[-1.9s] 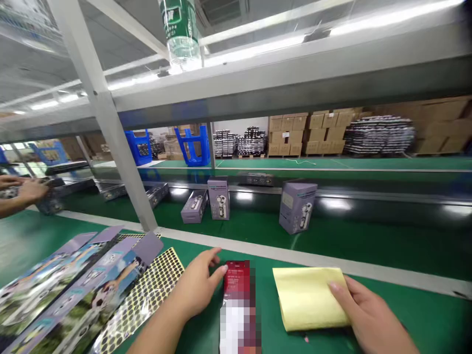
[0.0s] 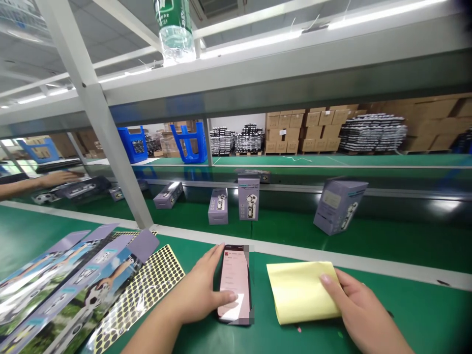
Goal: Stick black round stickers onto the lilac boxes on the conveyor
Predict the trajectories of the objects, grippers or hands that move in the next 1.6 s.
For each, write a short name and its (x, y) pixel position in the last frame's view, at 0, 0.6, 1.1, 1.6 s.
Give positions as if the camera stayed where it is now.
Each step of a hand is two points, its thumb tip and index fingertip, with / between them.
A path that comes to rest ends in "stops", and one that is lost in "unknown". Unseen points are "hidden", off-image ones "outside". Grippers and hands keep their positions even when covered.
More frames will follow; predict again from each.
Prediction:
left hand: (232, 295)/(222, 243) (228, 285)/(224, 244) (226, 277)/(219, 241) (230, 288)/(223, 244)

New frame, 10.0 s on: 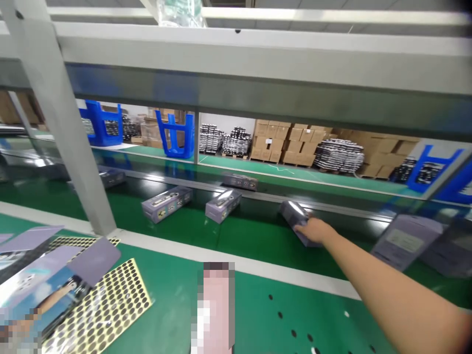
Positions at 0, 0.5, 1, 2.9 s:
lilac product box: (297, 218) (308, 228) (321, 236) (321, 236)
lilac product box: (223, 206) (223, 206) (223, 206) (270, 213)
right hand: (294, 223)/(303, 216) (298, 242)/(305, 227) outside (268, 229)/(270, 213)

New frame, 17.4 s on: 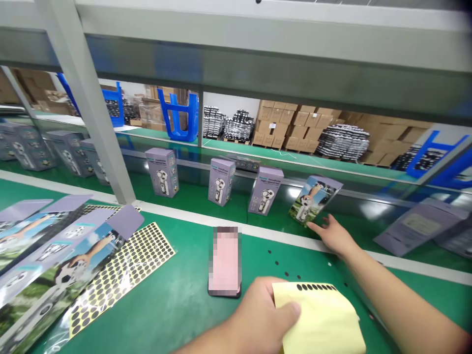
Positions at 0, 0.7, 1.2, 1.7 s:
folded yellow sticker sheet: (319, 319) (304, 319) (304, 311) (304, 304)
lilac product box: (314, 201) (338, 203) (339, 206) (344, 208)
left hand: (304, 306)/(303, 297) (298, 296)/(298, 316) unknown
right hand: (309, 219)/(319, 212) (306, 290)/(302, 303) (359, 183)/(360, 186) (350, 207)/(344, 203)

